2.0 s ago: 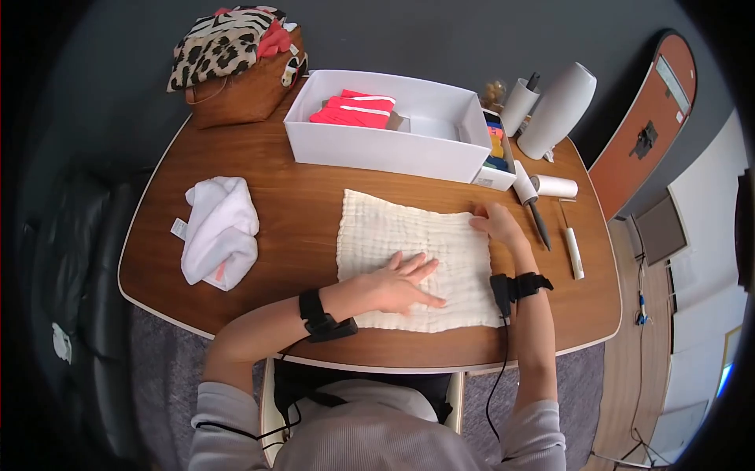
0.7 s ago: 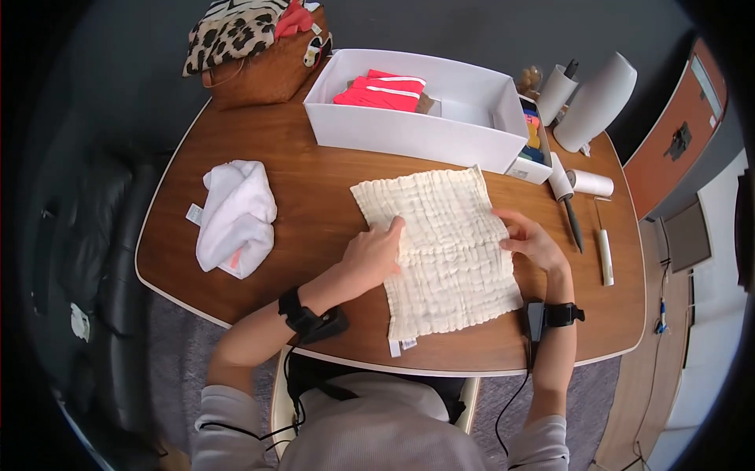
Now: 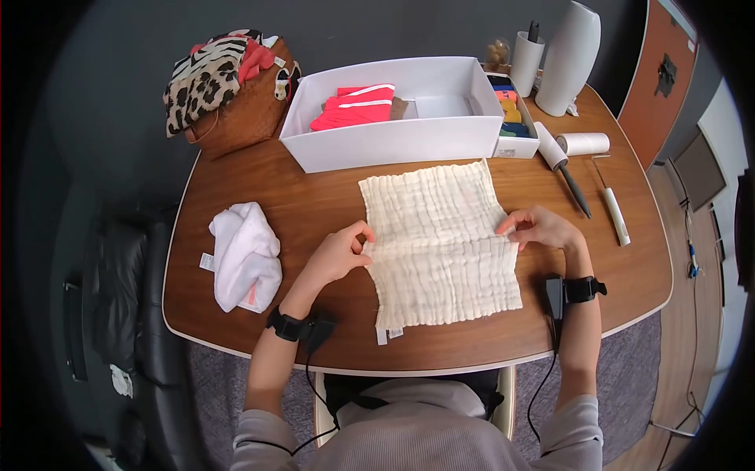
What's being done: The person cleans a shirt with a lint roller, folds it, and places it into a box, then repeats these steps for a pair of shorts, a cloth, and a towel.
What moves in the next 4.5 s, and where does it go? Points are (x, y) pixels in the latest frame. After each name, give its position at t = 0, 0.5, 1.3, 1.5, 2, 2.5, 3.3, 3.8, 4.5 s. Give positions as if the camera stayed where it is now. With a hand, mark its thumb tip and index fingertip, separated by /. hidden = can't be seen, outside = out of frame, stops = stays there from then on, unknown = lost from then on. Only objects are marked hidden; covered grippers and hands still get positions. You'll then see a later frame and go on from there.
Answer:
cream muslin cloth: (439, 244) (435, 242) (441, 262) (437, 248) (437, 246) (431, 244) (433, 254) (434, 259) (441, 233)
left hand: (371, 264)/(367, 244) (389, 330)/(393, 311) (374, 258)/(380, 259) (372, 221)/(372, 222) (388, 246)/(383, 211) (377, 291)/(382, 221) (372, 231)/(382, 187) (396, 271)/(394, 220) (398, 227)/(394, 209)
right hand: (511, 240)/(501, 235) (504, 312)/(499, 291) (515, 258)/(511, 246) (497, 216)/(497, 210) (485, 226)/(489, 193) (493, 289)/(468, 229) (470, 273)/(471, 244) (458, 247)/(468, 238) (473, 223)/(472, 191)

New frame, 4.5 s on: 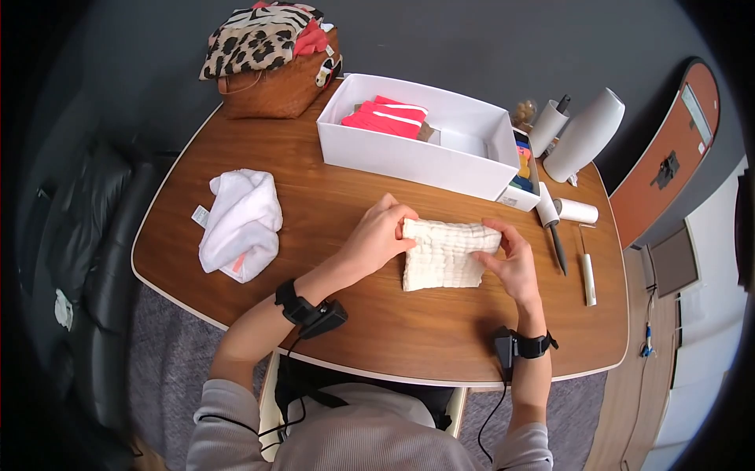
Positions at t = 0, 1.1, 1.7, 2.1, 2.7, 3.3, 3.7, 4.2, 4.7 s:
cream muslin cloth: (445, 253) (445, 250) (446, 242) (505, 127) (460, 143) stops
pale pink striped towel: (241, 224) (241, 224) (241, 224) (241, 224) (241, 224) (245, 219) (395, 255) (411, 292) (415, 282)
left hand: (413, 237)/(414, 220) (427, 224)/(432, 223) (407, 203)/(416, 205) (389, 251)/(385, 241) (389, 266)/(392, 247) (267, 216)/(248, 198) (378, 282)/(400, 262) (389, 264)/(392, 232) (314, 129)/(312, 135)
right hand: (478, 251)/(485, 224) (493, 246)/(503, 231) (478, 238)/(470, 222) (526, 109)/(520, 104) (511, 126)/(515, 119) (461, 256)/(458, 254) (469, 251)/(461, 253) (464, 259)/(462, 243) (536, 196)/(543, 194)

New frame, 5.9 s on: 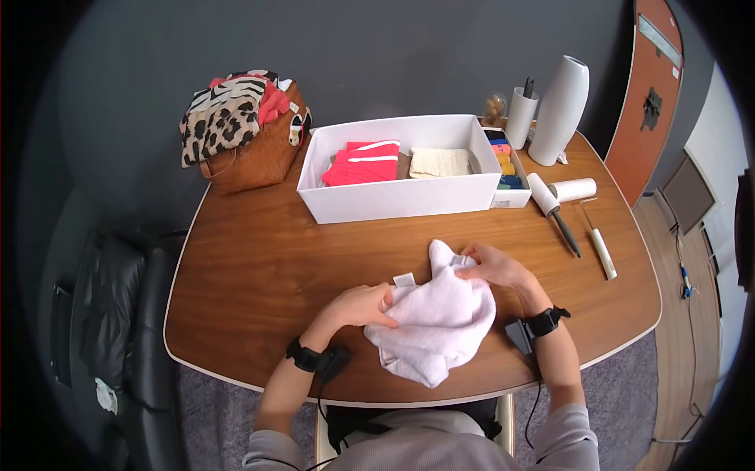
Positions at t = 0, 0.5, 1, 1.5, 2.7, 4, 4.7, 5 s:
pale pink striped towel: (433, 318) (435, 240) (451, 283) (417, 290) (420, 317) (419, 307) (436, 227) (431, 269)
left hand: (395, 322)/(387, 308) (327, 252)/(323, 250) (379, 299)/(376, 275) (312, 287)/(310, 268) (347, 317)/(345, 282) (349, 282)/(350, 264) (322, 222)/(319, 203) (338, 325)/(343, 304)
right hand: (457, 273)/(463, 266) (557, 218)/(550, 199) (535, 272)/(546, 272) (537, 271)/(544, 269) (506, 283)/(508, 266) (500, 299)/(513, 294) (557, 187)/(554, 171) (543, 274)/(539, 270)

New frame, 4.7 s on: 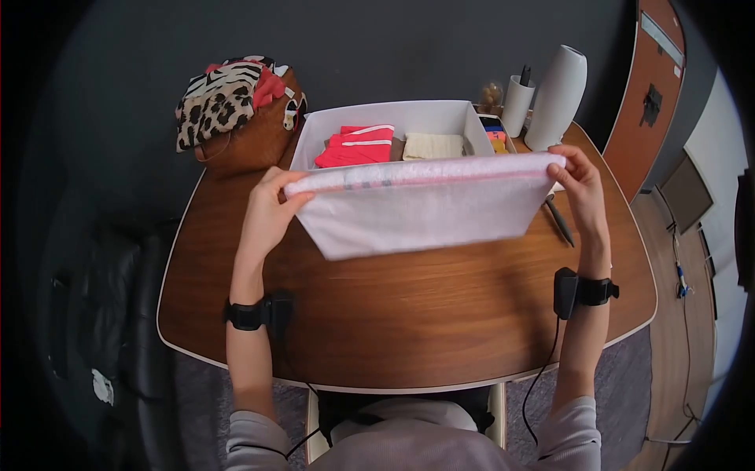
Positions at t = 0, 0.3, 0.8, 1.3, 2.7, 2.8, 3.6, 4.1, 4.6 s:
pale pink striped towel: (425, 206) (420, 251) (420, 267) (424, 267) (402, 266) stops
large lint roller with white handle: (567, 179) (567, 179) (567, 179) (567, 179) (589, 162) (570, 140) (346, 276) (334, 272) (378, 268)
left hand: (310, 201)/(308, 181) (326, 306)/(331, 285) (342, 284)/(345, 260) (338, 260)/(344, 241) (364, 313)/(367, 263) (356, 303)/(356, 254) (353, 312)/(351, 253) (351, 310)/(351, 252) unknown
right hand: (549, 170)/(547, 154) (535, 259)/(531, 255) (509, 257)/(512, 244) (500, 225)/(498, 221) (621, 235)/(626, 236) (617, 230)/(620, 231) (472, 242)/(459, 210) (431, 216)/(449, 231) (472, 196)/(484, 210)

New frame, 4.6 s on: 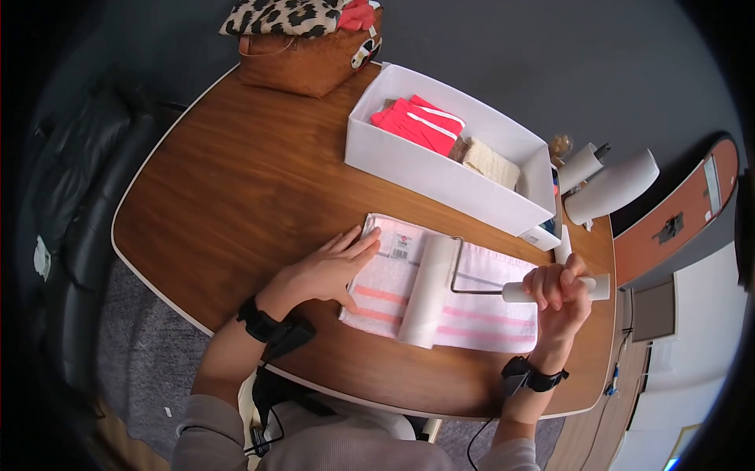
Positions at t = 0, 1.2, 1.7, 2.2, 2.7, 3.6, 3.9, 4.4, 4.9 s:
large lint roller with white handle: (428, 291) (555, 321) (554, 314) (437, 278) (475, 290) (548, 314) (556, 316) (506, 289) (450, 289)
right hand: (570, 274)/(567, 290) (574, 279)/(576, 276) (675, 360)/(656, 371) (570, 273)/(560, 292) (593, 278)/(589, 295) (580, 284)/(580, 298) (618, 292)/(612, 301) (648, 349)/(629, 356) (565, 302)/(555, 316)

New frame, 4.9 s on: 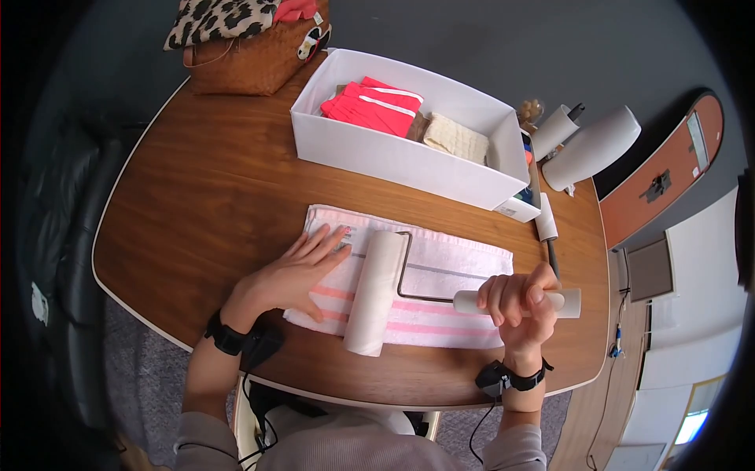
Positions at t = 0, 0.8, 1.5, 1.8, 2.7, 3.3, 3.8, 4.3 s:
large lint roller with white handle: (375, 292) (428, 304) (519, 314) (536, 312) (401, 256) (464, 282) (504, 296) (534, 307)
right hand: (540, 287)/(531, 301) (573, 281)/(567, 297) (550, 291)/(559, 299) (567, 277)/(575, 285) (554, 245)/(548, 261) (599, 244)/(595, 263) (615, 255)/(611, 271) (589, 249)/(591, 262)

